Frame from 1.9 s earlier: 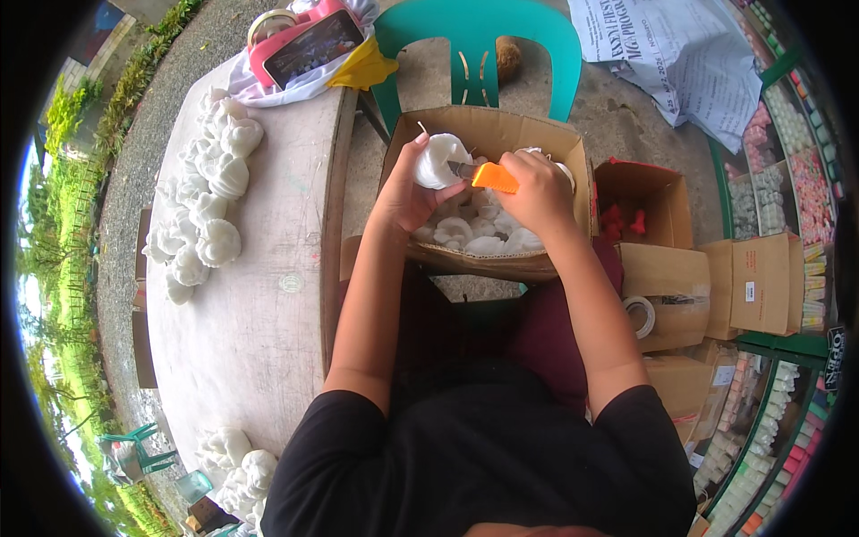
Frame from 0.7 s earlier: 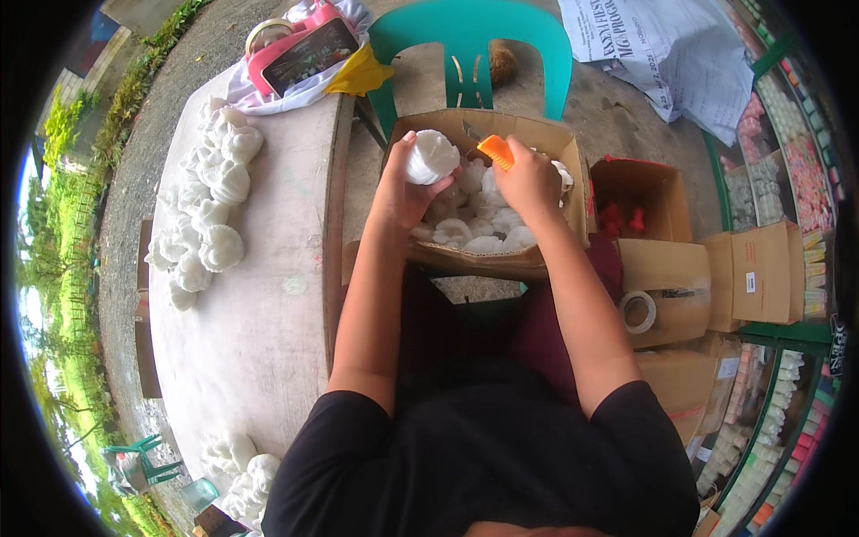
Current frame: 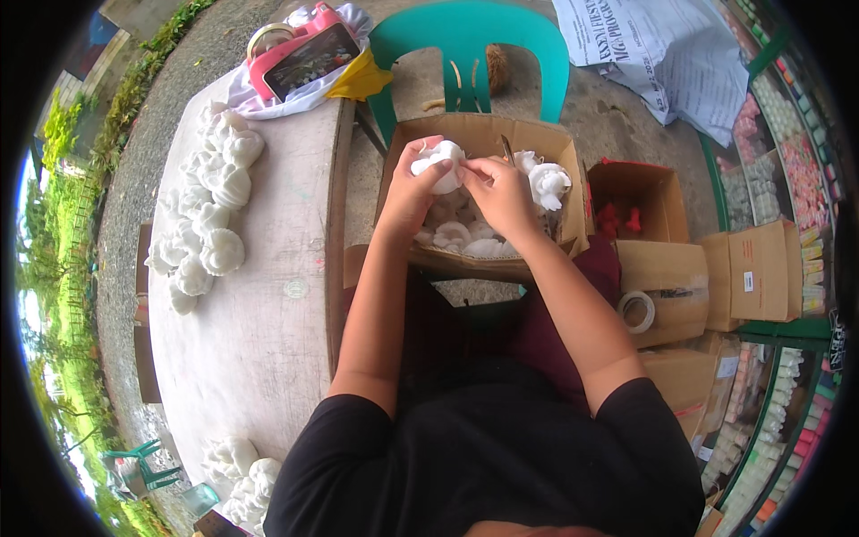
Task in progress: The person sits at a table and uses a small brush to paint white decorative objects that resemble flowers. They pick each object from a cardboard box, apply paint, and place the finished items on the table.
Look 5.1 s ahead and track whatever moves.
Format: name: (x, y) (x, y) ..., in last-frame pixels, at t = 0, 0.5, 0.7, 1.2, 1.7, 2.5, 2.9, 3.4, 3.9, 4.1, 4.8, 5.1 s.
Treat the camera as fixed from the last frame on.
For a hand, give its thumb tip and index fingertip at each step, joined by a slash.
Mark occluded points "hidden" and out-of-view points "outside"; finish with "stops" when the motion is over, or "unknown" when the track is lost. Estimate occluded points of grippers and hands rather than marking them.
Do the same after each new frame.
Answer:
white figurine candle: (442, 165) (441, 165) (449, 173) (424, 158) (428, 156) (428, 160) (425, 158) (423, 157) (414, 157) (415, 155) (412, 157) (423, 158)
orange utility knife: (510, 157) (507, 155) (507, 155) (505, 173) (501, 145) (478, 188) (471, 182) (466, 188) (460, 181) (462, 182) (477, 168) (462, 187)
left hand: (447, 161)/(440, 142) (446, 160)/(442, 141) (443, 158)/(448, 145) (409, 143)/(418, 134) (421, 147)/(413, 128) (425, 150)/(412, 134) (419, 149)/(407, 134) (426, 150)/(404, 134) (410, 147)/(393, 136) (402, 145)/(391, 134) (390, 143)/(388, 134) (398, 140)/(408, 132)
right hand: (463, 173)/(465, 166) (465, 167)/(462, 166) (471, 162)/(464, 163) (506, 176)/(518, 166) (498, 161)/(505, 144) (465, 198)/(476, 189) (466, 188)/(475, 179) (453, 198)/(461, 192) (455, 190)/(465, 184) (455, 189)/(466, 182) (470, 176)/(479, 173) (457, 195)/(471, 187)

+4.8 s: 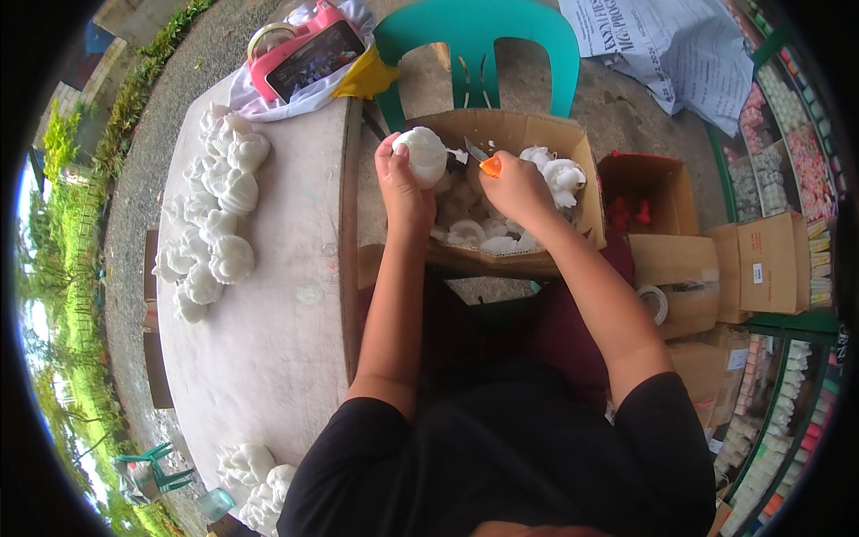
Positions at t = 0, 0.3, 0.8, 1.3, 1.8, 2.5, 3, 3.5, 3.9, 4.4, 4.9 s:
white figurine candle: (423, 156) (435, 156) (427, 156) (442, 161) (441, 169) (448, 170) (450, 171) (435, 153) (436, 147) (430, 154) (432, 155)
orange utility knife: (490, 165) (476, 185) (509, 150) (502, 212) (502, 212) (502, 212) (502, 212) (502, 212) (497, 207) (535, 122) (499, 183)
left hand: (400, 142)/(397, 132) (408, 139)/(417, 129) (397, 136)/(421, 131) (419, 135)/(434, 139) (424, 143)/(432, 146) (434, 143)/(442, 148) (439, 143)/(443, 147) (417, 134)/(434, 135) (407, 130)/(435, 125) (401, 133)/(426, 132) (405, 135)/(431, 135)
right hand: (482, 173)/(491, 170) (470, 193)/(483, 184) (503, 162)/(516, 152) (642, 149)/(647, 145) (595, 235)/(597, 228) (608, 228)/(611, 224) (604, 227)/(608, 224) (586, 141)/(589, 142) (512, 213)/(506, 195) (567, 141)/(548, 140) (495, 193)/(510, 179)

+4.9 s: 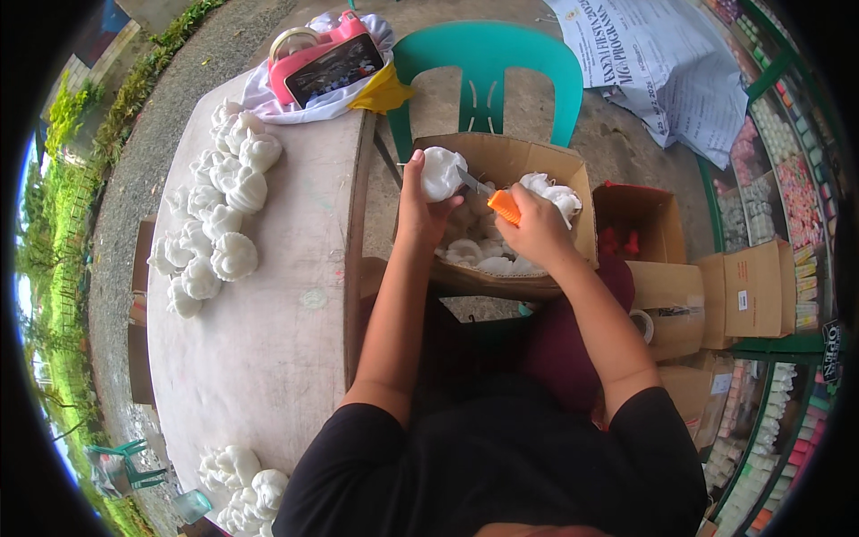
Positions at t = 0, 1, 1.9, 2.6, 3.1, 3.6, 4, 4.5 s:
white figurine candle: (440, 175) (437, 181) (453, 190) (458, 192) (448, 187) (464, 197) stops
orange utility knife: (503, 205) (497, 208) (501, 211) (503, 209) (503, 215) (501, 209) (530, 197) (531, 191)
left hand: (417, 153)/(440, 156) (413, 155)/(433, 162) (433, 162)/(452, 170) (438, 164)/(457, 173) (422, 161)/(446, 165) (444, 172)/(469, 180) (443, 171)/(471, 181) (443, 165)/(466, 173)
right hand: (497, 215)/(512, 203) (491, 216)/(501, 210) (500, 219)/(507, 211) (504, 217)/(509, 204) (504, 222)/(509, 207) (507, 214)/(512, 203) (529, 206)/(534, 192) (538, 205)/(547, 195)

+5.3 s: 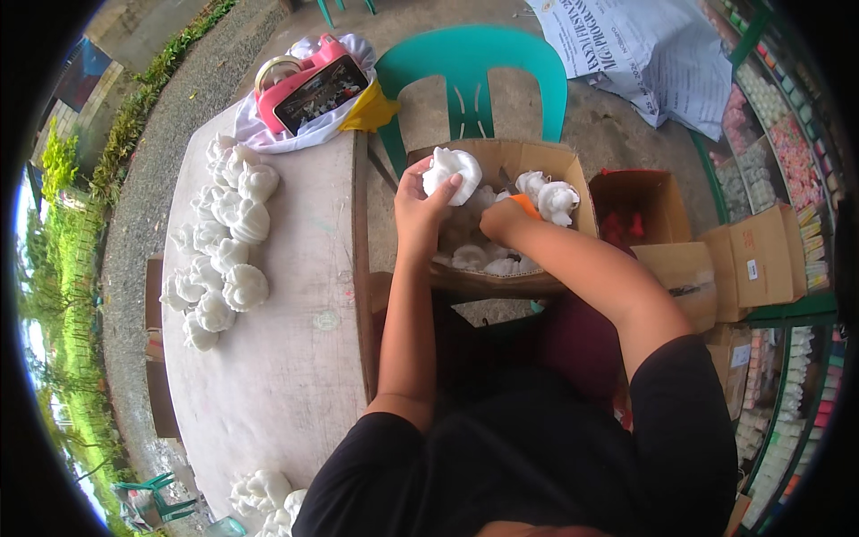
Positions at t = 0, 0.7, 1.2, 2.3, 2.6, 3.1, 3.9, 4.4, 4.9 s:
white figurine candle: (452, 176) (463, 209) (466, 208) (468, 199) (475, 202) (477, 205) (477, 206) (475, 204) (478, 199)
small clear-handled paintbrush: hidden (538, 190) (537, 216) (536, 190) (541, 186) (541, 188) (538, 189) (543, 177) (560, 193)
left hand: (458, 176)/(436, 158) (431, 173)/(455, 181) (444, 172)/(455, 175) (491, 213)/(471, 182) (494, 226)/(475, 188) (498, 227)/(476, 192) (490, 233)/(473, 190) (491, 227)/(473, 188) (497, 222)/(475, 179)
right hand: (500, 231)/(500, 230) (512, 198)/(511, 196) (506, 214)/(506, 210) (513, 192)/(509, 190) (516, 192)/(512, 193) (522, 189)/(519, 191) (515, 196)/(510, 199) (525, 183)/(517, 187) (527, 190)/(525, 189)

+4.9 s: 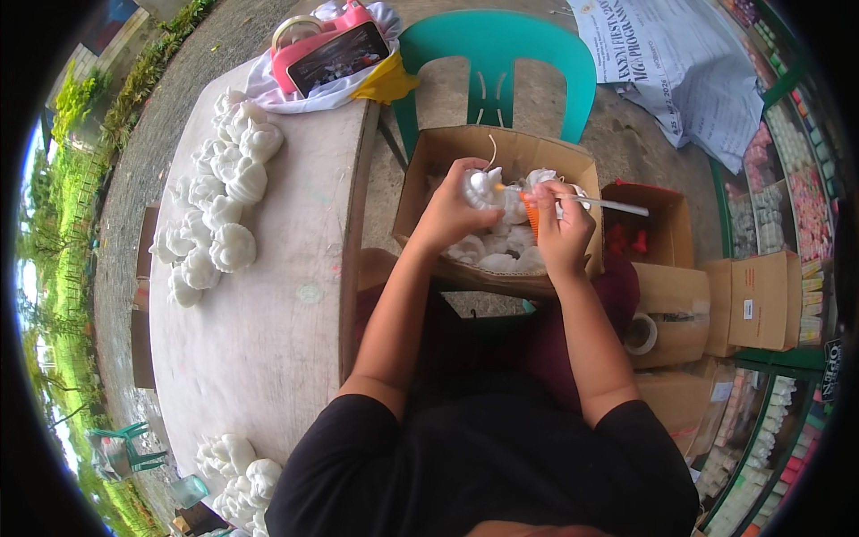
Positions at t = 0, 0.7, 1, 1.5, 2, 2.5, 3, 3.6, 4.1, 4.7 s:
white figurine candle: (485, 189) (483, 194) (490, 201) (494, 202) (482, 193) (500, 206) (495, 203) stops
small clear-handled paintbrush: (570, 197) (573, 194) (567, 189) (589, 199) (585, 186) (565, 189) (572, 185) (567, 184) (579, 189) (574, 187)
left hand: (500, 216)/(484, 168) (503, 218)/(485, 177) (501, 232)/(493, 183) (507, 225)/(494, 182) (499, 197)/(478, 175) (505, 235)/(498, 187) (502, 233)/(498, 184) (499, 223)/(490, 183) (503, 212)/(489, 181) (503, 225)/(493, 189)
right hand: (537, 188)/(535, 186) (546, 186)/(541, 187) (536, 186)/(536, 193) (557, 184)/(555, 186) (563, 176)/(551, 177) (552, 183)/(537, 189) (558, 181)/(545, 183) (550, 180)/(538, 186) (561, 180)/(545, 183) (558, 178)/(541, 183)

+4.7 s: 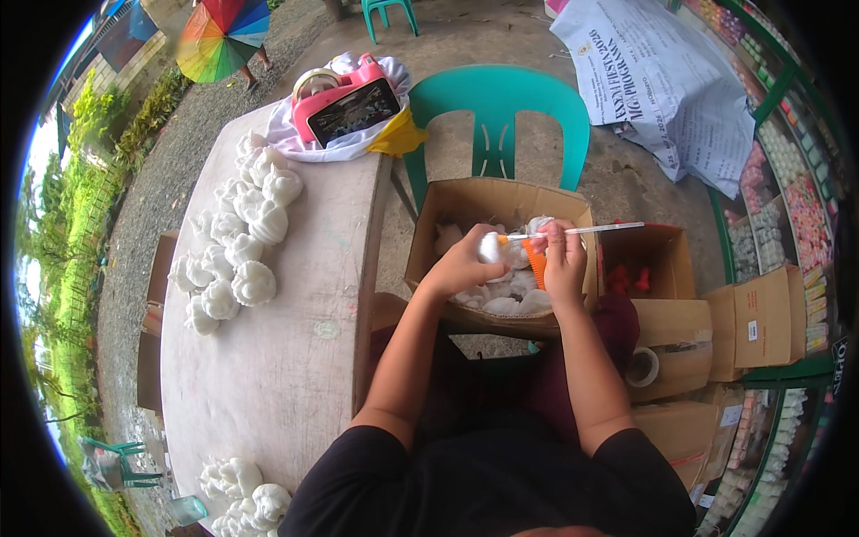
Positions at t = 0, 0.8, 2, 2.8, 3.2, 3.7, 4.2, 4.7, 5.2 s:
white figurine candle: (497, 250) (494, 251) (505, 256) (473, 239) (473, 238) (479, 232) stops
small clear-handled paintbrush: (570, 232) (567, 230) (588, 235) (578, 243) (573, 237) (548, 259) stops
left hand: (506, 270)/(497, 237) (501, 277)/(498, 232) (505, 262)/(498, 232) (453, 209)/(481, 222) (450, 210)/(477, 222) (460, 210)/(470, 214) (462, 209)/(472, 207) (462, 209)/(477, 212) (478, 216)/(478, 210)
right hand: (555, 225)/(541, 230) (558, 221)/(545, 227) (581, 222)/(564, 237) (555, 233)/(544, 231) (558, 232)/(543, 232) (519, 251)/(516, 248) (526, 242)/(519, 241) (523, 246)/(521, 245) (524, 242)/(526, 240)

